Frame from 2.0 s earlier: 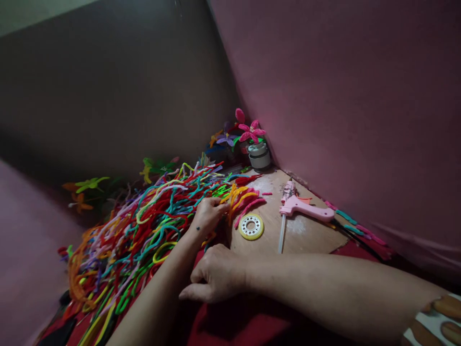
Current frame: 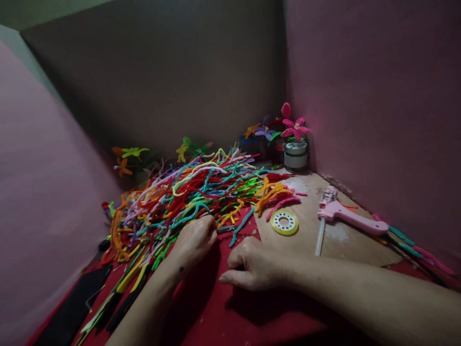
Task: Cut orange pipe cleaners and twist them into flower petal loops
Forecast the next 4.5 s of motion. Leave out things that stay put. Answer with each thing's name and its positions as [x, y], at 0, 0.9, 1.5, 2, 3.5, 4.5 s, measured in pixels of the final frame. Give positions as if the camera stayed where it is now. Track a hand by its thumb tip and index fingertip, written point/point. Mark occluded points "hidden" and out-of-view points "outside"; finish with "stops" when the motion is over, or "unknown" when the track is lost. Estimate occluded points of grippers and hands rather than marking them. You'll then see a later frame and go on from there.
orange pipe cleaner: [229, 217] [237, 231] [239, 234] [241, 227] [247, 204] [209, 221]
left hand: [213, 231]/[216, 234] [241, 232]/[235, 242] [242, 235]/[245, 244] [236, 232]/[239, 245] [220, 217]/[218, 227] [172, 205]/[167, 209]
right hand: [222, 281]/[242, 284] [256, 189]/[258, 190] [263, 178]/[264, 186] [278, 167]/[287, 178] [298, 156]/[305, 164] [263, 183]/[266, 203]

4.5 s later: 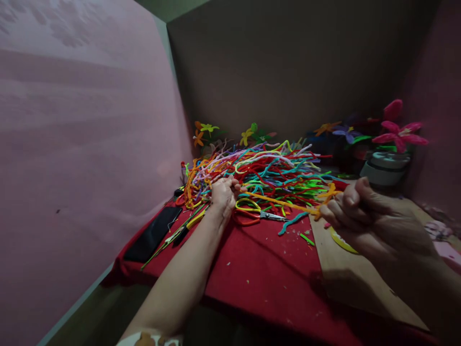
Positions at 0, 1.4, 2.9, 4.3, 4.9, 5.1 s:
orange pipe cleaner: [272, 201] [283, 196] [285, 192] [287, 190] [284, 189] [282, 186]
left hand: [236, 177]/[232, 180] [238, 174]/[242, 170] [235, 171]/[238, 165] [234, 172]/[235, 166] [232, 171]/[231, 168] [230, 171]/[229, 168]
right hand: [353, 182]/[359, 202] [350, 180]/[348, 180] [349, 178]/[347, 175] [351, 176]/[341, 172] [344, 178]/[342, 175] [345, 179]/[341, 175]

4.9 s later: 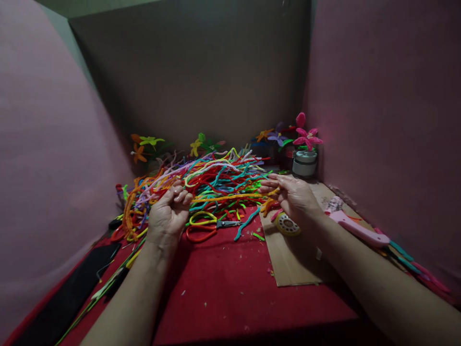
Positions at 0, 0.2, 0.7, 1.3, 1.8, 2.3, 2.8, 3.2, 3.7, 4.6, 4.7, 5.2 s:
orange pipe cleaner: [230, 197] [229, 195] [220, 193] [199, 222] [206, 231] [213, 228] [220, 197] [220, 196] [222, 204] [225, 214] stops
red and yellow handled scissors: [212, 226] [212, 226] [212, 226] [212, 226] [212, 226] [212, 226] [212, 226] [214, 226] [212, 240] [220, 225] stops
left hand: [177, 189]/[174, 186] [175, 189]/[171, 186] [175, 186]/[170, 178] [243, 213]/[248, 202] [247, 217]/[248, 221] [242, 222]/[241, 223] [218, 219]/[225, 211] [208, 228]/[212, 230] [200, 245]/[199, 252] [203, 231]/[204, 235] [204, 231]/[204, 235] [206, 232]/[208, 236]
right hand: [275, 178]/[273, 176] [276, 179]/[273, 176] [269, 184]/[266, 180] [255, 198]/[251, 193] [248, 209]/[242, 202] [253, 203]/[248, 200] [257, 201]/[256, 196] [259, 198]/[256, 192] [259, 198]/[256, 184] [258, 203]/[253, 186] [258, 204]/[253, 187] [257, 207]/[253, 188]

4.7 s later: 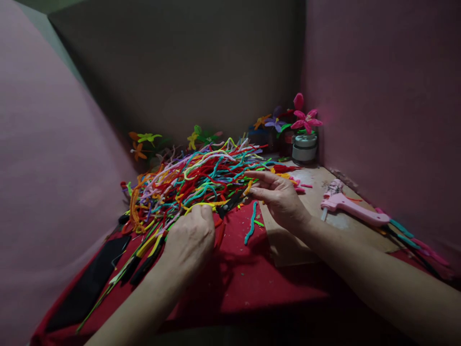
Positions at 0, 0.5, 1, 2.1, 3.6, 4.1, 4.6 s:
orange pipe cleaner: [220, 203] [220, 206] [221, 206] [221, 188] [225, 198] [233, 198] [236, 199]
red and yellow handled scissors: [218, 213] [220, 214] [220, 215] [229, 219] [224, 226] stops
left hand: [202, 220]/[203, 224] [205, 221]/[207, 225] [204, 223]/[206, 226] [234, 217]/[232, 214] [236, 195]/[242, 196] [237, 196]/[241, 193] [248, 202]/[249, 201]
right hand: [252, 190]/[247, 175] [251, 193]/[246, 176] [250, 195]/[245, 180] [253, 183]/[257, 182] [253, 183]/[246, 181] [241, 200]/[241, 211] [239, 212]/[244, 224]

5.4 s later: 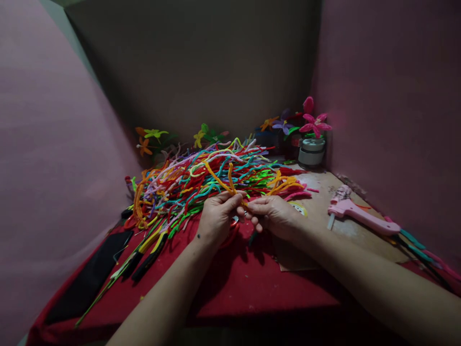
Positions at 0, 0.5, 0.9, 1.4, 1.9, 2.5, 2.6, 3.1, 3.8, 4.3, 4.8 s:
orange pipe cleaner: [238, 197] [239, 198] [237, 199] [237, 201] [240, 201] [243, 202] [243, 202] [244, 203] [239, 202] [241, 204] [244, 205]
left hand: [243, 194]/[247, 195] [244, 192]/[246, 193] [240, 193]/[239, 202] [238, 192]/[233, 198] [245, 196]/[239, 198] [247, 197]/[242, 201] [246, 197]/[242, 202] [245, 198]/[242, 206] [241, 209]/[248, 205] [243, 217]/[242, 223] [243, 207]/[241, 210]
right hand: [246, 207]/[245, 213] [246, 208]/[246, 210] [245, 208]/[245, 215] [245, 211]/[247, 218] [247, 210]/[249, 217] [246, 210]/[250, 218] [246, 209]/[249, 217] [248, 210]/[251, 218] [249, 213]/[252, 218] [248, 218]/[249, 227] [252, 208]/[248, 213]

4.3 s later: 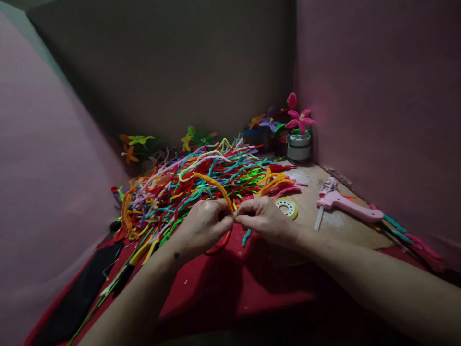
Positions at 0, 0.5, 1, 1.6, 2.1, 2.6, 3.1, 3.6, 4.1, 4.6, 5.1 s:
orange pipe cleaner: [230, 206] [232, 207] [236, 203] [236, 199] [237, 202] [233, 208] [234, 208] [234, 209] [237, 215] [243, 231] [249, 230]
left hand: [233, 219]/[232, 225] [231, 209]/[230, 212] [239, 208]/[231, 217] [234, 203]/[234, 204] [229, 208]/[232, 215] [228, 208]/[225, 217] [229, 204]/[229, 213] [229, 202]/[228, 211] [236, 210]/[235, 215] [239, 208]/[236, 215] [238, 207]/[237, 210]
right hand: [238, 220]/[240, 228] [241, 209]/[237, 215] [241, 215]/[241, 224] [240, 208]/[245, 216] [240, 207]/[240, 212] [236, 214]/[239, 221] [239, 210]/[244, 222] [235, 216]/[242, 224] [232, 217]/[240, 225] [237, 216]/[242, 224] [238, 219]/[239, 224]

